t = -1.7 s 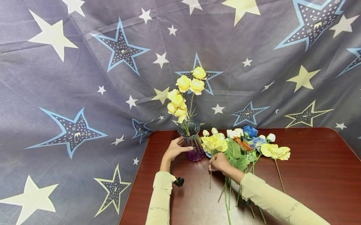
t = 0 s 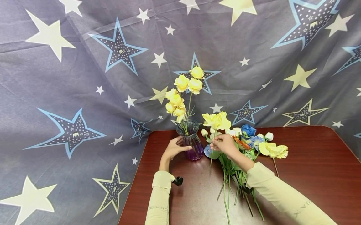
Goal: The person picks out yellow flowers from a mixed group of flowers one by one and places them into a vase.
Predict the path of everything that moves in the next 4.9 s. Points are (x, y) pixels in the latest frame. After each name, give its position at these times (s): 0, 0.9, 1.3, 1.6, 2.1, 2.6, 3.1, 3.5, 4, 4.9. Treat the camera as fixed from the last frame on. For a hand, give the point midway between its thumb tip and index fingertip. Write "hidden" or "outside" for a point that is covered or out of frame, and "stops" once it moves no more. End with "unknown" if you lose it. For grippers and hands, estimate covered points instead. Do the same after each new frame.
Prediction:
yellow flower with ruffled petals: (217, 122) (218, 112) (221, 105) (223, 100) (225, 90) (225, 84) (223, 79) (218, 79) (211, 81) (200, 95)
right hand: (207, 141) (211, 131) (213, 126) (215, 120) (215, 112) (213, 107) (209, 103) (204, 101) (197, 103) (189, 110)

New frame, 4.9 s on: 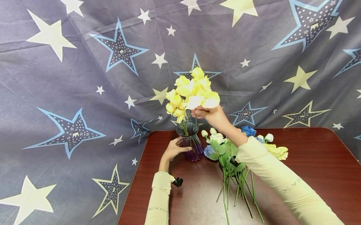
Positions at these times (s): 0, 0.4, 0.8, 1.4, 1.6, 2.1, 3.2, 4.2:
yellow flower with ruffled petals: (200, 96) (196, 100) (194, 103) (190, 109) (187, 112) (182, 117) (176, 121) (173, 122)
right hand: (189, 111) (188, 114) (187, 114) (184, 117) (183, 118) (181, 123) (181, 131) (178, 131)

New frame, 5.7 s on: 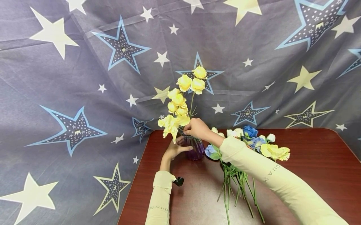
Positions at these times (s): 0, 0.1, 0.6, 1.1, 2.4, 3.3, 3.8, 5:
right hand: (179, 132) (180, 133) (182, 133) (182, 134) (198, 118) (227, 114) (246, 119) (270, 150)

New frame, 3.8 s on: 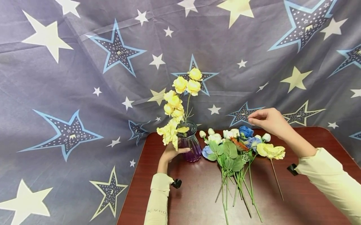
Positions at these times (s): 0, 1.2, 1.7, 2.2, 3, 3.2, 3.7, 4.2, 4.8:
right hand: (242, 119) (265, 149) (272, 155) (274, 159) (271, 166) (270, 167) (267, 170) stops

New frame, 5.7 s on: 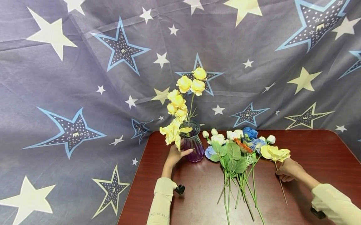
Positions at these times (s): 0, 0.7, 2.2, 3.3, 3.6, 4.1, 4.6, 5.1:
yellow flower with ruffled petals: (275, 154) (276, 155) (277, 146) (277, 129) (276, 123) (274, 113) (271, 105) (266, 96)
right hand: (272, 173) (273, 173) (274, 167) (272, 151) (270, 146) (265, 135) (262, 129) (254, 121)

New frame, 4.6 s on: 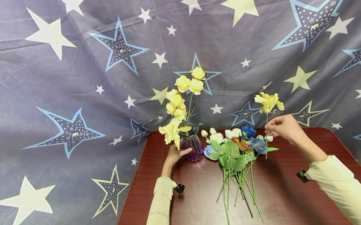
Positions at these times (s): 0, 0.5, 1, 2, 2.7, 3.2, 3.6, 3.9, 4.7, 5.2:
yellow flower with ruffled petals: (269, 104) (263, 95) (258, 88) (252, 78) (248, 74) (245, 71) (241, 71) (236, 73) (224, 82) (215, 87)
right hand: (259, 127) (252, 119) (245, 113) (235, 104) (228, 100) (224, 97) (220, 97) (215, 98) (205, 104) (198, 108)

